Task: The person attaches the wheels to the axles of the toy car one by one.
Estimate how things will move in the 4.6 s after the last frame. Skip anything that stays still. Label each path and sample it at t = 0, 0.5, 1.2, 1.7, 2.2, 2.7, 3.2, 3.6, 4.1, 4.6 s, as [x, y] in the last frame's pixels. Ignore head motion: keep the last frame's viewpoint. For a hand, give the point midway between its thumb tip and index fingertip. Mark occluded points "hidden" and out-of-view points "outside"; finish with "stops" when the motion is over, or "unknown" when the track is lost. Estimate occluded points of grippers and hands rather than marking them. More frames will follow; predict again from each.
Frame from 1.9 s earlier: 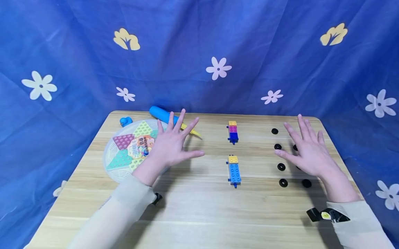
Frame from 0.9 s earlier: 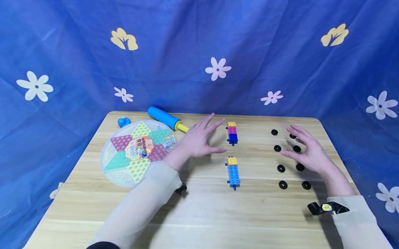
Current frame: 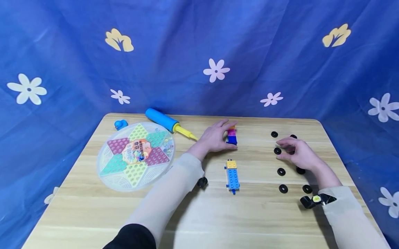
yellow, pink and dark blue block toy car: [232, 136] [232, 135] [231, 133] [227, 132] [227, 136] [224, 147] [222, 156] [221, 161] [220, 163] [219, 165]
black toy wheel: [277, 151] [278, 151] [279, 150] [276, 146] [266, 147] [251, 156] [237, 166] [232, 171] [230, 173] [229, 174]
left hand: [227, 134] [226, 134] [224, 131] [220, 132] [221, 138] [218, 151] [216, 161] [215, 165] [214, 168] [213, 170]
right hand: [267, 149] [266, 151] [266, 149] [263, 147] [254, 148] [241, 157] [228, 167] [222, 172] [220, 175] [218, 176]

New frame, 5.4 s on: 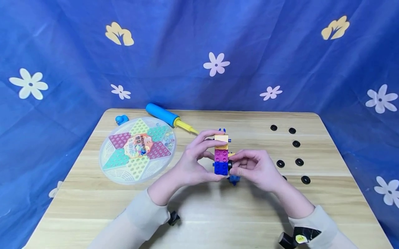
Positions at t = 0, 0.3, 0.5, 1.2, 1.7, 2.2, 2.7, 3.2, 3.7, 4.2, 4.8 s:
yellow, pink and dark blue block toy car: [221, 156] [222, 156] [224, 157] [230, 155] [228, 148] [222, 148] [214, 148] [211, 150] [210, 150] [212, 150] [216, 150]
black toy wheel: [230, 165] [232, 166] [234, 167] [236, 169] [232, 163] [227, 164] [219, 164] [217, 165] [216, 165] [217, 165] [221, 166]
black toy wheel: [296, 144] [296, 144] [296, 144] [296, 144] [296, 144] [296, 144] [296, 144] [296, 144] [296, 142] [298, 139] [289, 132]
left hand: [216, 162] [216, 163] [218, 164] [217, 164] [217, 140] [216, 141] [207, 142] [204, 143] [203, 143] [204, 143] [209, 143]
right hand: [220, 167] [220, 164] [219, 164] [219, 163] [218, 159] [218, 161] [250, 149] [278, 139] [282, 141] [285, 139] [276, 130]

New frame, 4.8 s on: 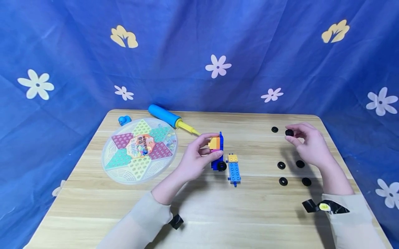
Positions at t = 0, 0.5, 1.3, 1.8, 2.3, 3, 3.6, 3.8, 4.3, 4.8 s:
yellow, pink and dark blue block toy car: [217, 151] [219, 150] [224, 152] [227, 153] [228, 157] [230, 159] [224, 158] [225, 159] [224, 159] [227, 147]
black toy wheel: [222, 166] [224, 166] [229, 168] [231, 170] [233, 173] [235, 173] hidden hidden hidden hidden
black toy wheel: [289, 133] [279, 132] [249, 145] [238, 146] [237, 149] [240, 150] hidden hidden hidden hidden
left hand: [210, 144] [213, 144] [218, 146] [221, 147] [223, 150] [225, 152] [219, 158] [217, 159] [214, 158] [205, 146]
right hand: [277, 131] [265, 133] [234, 148] [224, 149] [221, 152] [224, 154] [227, 156] [222, 159] [218, 160] [226, 156]

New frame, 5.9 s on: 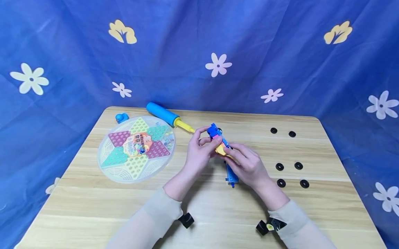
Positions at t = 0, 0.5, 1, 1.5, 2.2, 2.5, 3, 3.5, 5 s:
yellow, pink and dark blue block toy car: [219, 140] [212, 143] [205, 144] [207, 145] [213, 143] [216, 144] [221, 143] [222, 143] [217, 145]
black toy wheel: hidden [214, 132] [209, 133] [213, 134] [218, 132] [221, 133] [227, 132] [228, 132] [223, 135]
black toy wheel: [292, 133] [292, 133] [292, 133] [293, 133] [273, 130] [255, 138] [235, 153] [228, 154] [225, 157]
left hand: [206, 132] [201, 135] [194, 135] [195, 135] [203, 134] [207, 135] [213, 135] [215, 134] [209, 135]
right hand: [212, 154] [230, 150] [274, 130] [280, 131] [261, 129] [243, 138] [221, 153] [215, 156] [244, 140]

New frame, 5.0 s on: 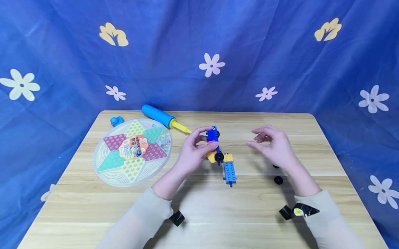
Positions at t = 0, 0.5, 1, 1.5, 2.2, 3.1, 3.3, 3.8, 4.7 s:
yellow, pink and dark blue block toy car: [213, 145] [211, 145] [208, 146] [211, 147] [215, 149] [223, 155] [224, 155] [225, 160] [213, 150]
black toy wheel: [219, 157] [216, 157] [213, 157] [216, 159] [220, 162] [227, 168] [229, 168] [230, 173] [213, 166]
black toy wheel: [269, 128] [269, 128] [269, 129] [271, 122] [245, 129] [229, 145] [230, 144] [231, 149] [223, 150]
left hand: [205, 136] [202, 136] [199, 136] [203, 138] [207, 140] [216, 147] [217, 147] [220, 153] [206, 147]
right hand: [240, 139] [259, 129] [258, 128] [259, 121] [233, 130] [216, 147] [218, 147] [218, 153] [220, 152]

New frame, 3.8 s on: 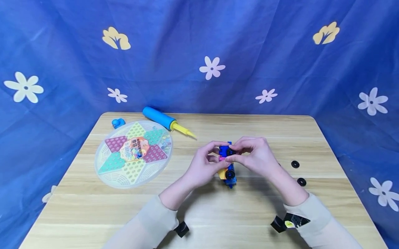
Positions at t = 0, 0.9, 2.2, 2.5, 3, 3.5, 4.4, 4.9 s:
yellow, pink and dark blue block toy car: [225, 161] [213, 152] [220, 148] [222, 146] [219, 127] [217, 121] stops
black toy wheel: [230, 174] [213, 167] hidden hidden [211, 135] [209, 128] stops
black toy wheel: [231, 151] [223, 151] hidden hidden [227, 134] [224, 128] stops
left hand: [220, 154] [207, 149] [206, 146] [204, 146] [203, 128] [201, 121] [199, 120] [209, 147]
right hand: [218, 154] [220, 153] [218, 150] [220, 147] [217, 129] [214, 122] [226, 120] [244, 136]

